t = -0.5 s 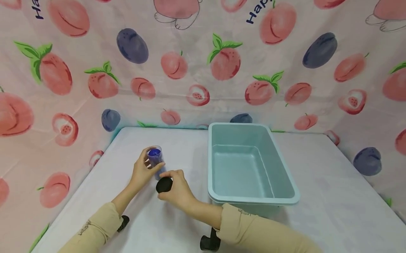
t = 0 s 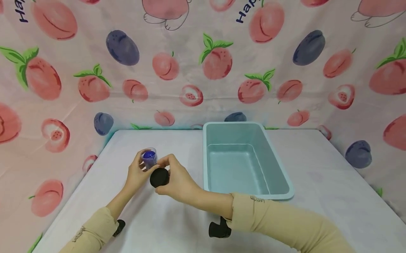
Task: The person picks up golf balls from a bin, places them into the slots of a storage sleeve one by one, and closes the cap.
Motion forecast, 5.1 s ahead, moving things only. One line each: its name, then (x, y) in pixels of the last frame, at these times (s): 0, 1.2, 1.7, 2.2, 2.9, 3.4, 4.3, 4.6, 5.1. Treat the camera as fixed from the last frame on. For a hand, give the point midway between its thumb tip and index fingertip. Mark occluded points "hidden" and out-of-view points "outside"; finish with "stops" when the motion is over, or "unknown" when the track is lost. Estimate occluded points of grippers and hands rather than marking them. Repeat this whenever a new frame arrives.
black round cap: (159, 178) (145, 140) (144, 146) (145, 151) (144, 152) (144, 152) (147, 150) stops
left hand: (155, 158) (155, 158) (154, 158) (155, 158) (155, 158) (156, 158) (143, 150) (143, 159) (144, 160)
right hand: (158, 178) (144, 141) (140, 148) (146, 154) (146, 156) (147, 156) (155, 146) (162, 153) (162, 152)

